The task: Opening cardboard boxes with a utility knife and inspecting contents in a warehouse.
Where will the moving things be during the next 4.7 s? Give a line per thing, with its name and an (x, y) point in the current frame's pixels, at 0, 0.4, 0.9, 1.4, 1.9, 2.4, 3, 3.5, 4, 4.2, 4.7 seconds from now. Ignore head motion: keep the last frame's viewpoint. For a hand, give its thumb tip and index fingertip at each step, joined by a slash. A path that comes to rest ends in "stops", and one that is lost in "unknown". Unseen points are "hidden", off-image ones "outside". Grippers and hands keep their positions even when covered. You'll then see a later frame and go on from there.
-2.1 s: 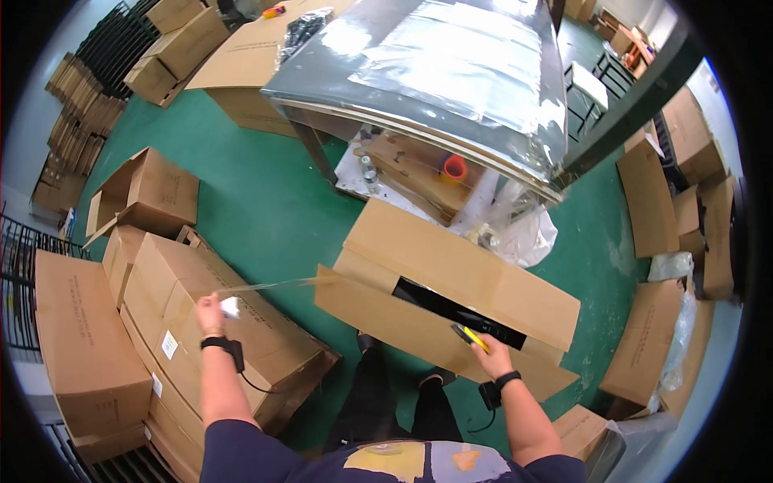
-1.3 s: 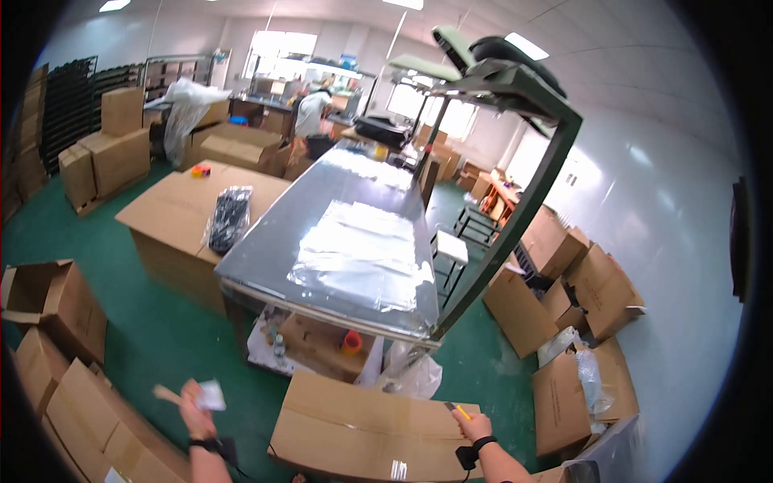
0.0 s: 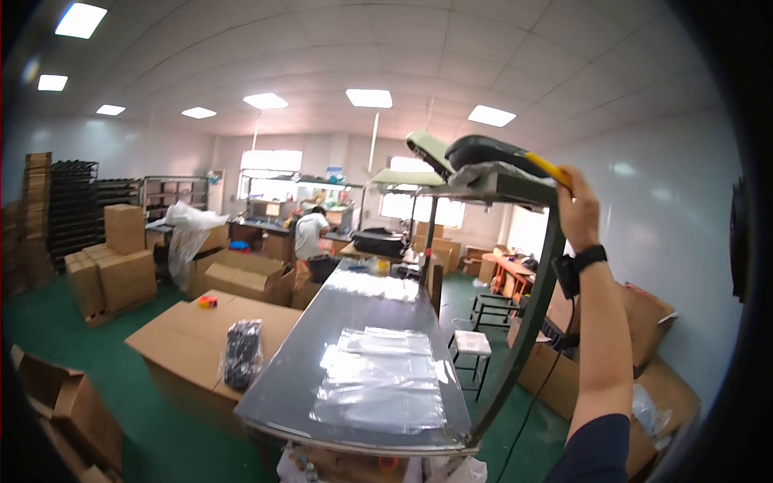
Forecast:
yellow utility knife: (546, 167) (505, 169) stops
packing tape strip with white label: outside outside (290, 475) outside outside outside outside outside outside outside outside
left hand: outside (239, 478)/(245, 481) (288, 470)/(297, 466) (312, 479)/(319, 467) outside outside outside outside outside outside outside
right hand: (563, 186)/(565, 169) (534, 175)/(527, 165) (394, 356)/(393, 334) outside outside outside outside outside outside outside outside

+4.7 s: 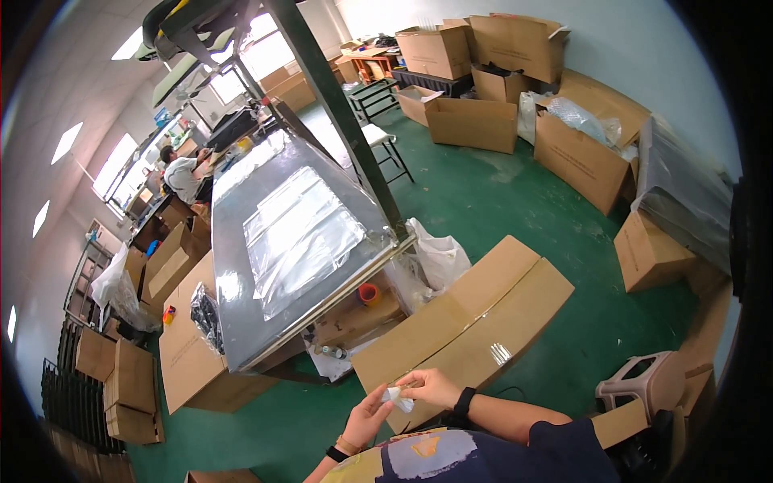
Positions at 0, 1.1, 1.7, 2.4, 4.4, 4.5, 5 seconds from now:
long cardboard box with black seats: (465, 328) (465, 328) (465, 328) (465, 328) (464, 334) (474, 339) (483, 349)
packing tape strip with white label: (397, 398) (376, 405) (431, 384) (443, 278) hidden hidden hidden
left hand: (389, 403)/(387, 387) (378, 408)/(376, 399) (379, 407)/(387, 400) (334, 323)/(329, 301) (348, 296)/(347, 270) (347, 296)/(347, 269) (341, 296)/(341, 268)
right hand: (402, 391)/(396, 384) (386, 415)/(377, 409) (429, 384)/(428, 377) (441, 282)/(447, 277) (467, 380)/(472, 377) (496, 397)/(497, 388) (488, 404)/(495, 405)

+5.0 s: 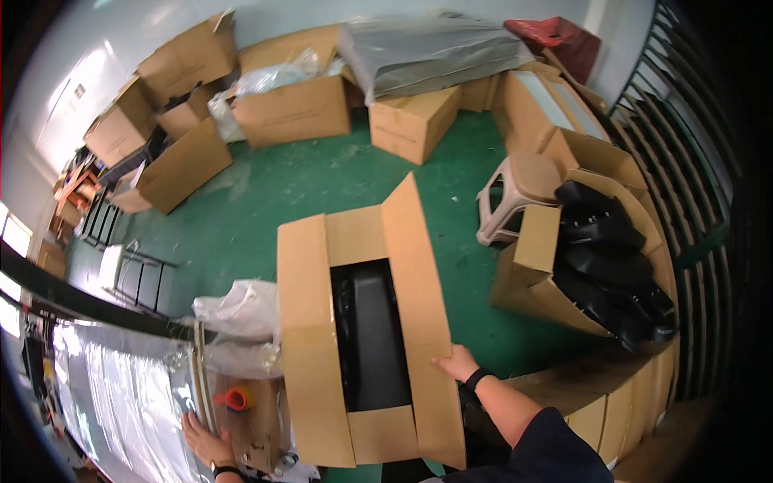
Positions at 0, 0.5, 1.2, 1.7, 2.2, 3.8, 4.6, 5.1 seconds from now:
long cardboard box with black seats: (368, 336) (367, 308) (376, 291) (370, 293) (340, 310) (354, 313) (361, 310) (353, 308)
left hand: (220, 434)/(189, 415) (225, 428)/(193, 412) (225, 425)/(194, 409) (226, 427)/(195, 411) (228, 428)/(195, 412) (306, 401)/(302, 391) (299, 400)/(302, 393) (300, 410)/(302, 400)
right hand: (433, 359)/(438, 351) (445, 301)/(450, 295) (472, 362)/(477, 334) (391, 382)/(392, 368) (362, 396)/(368, 389) (392, 451)/(394, 447) (393, 429)/(401, 429) (390, 420)/(395, 423)

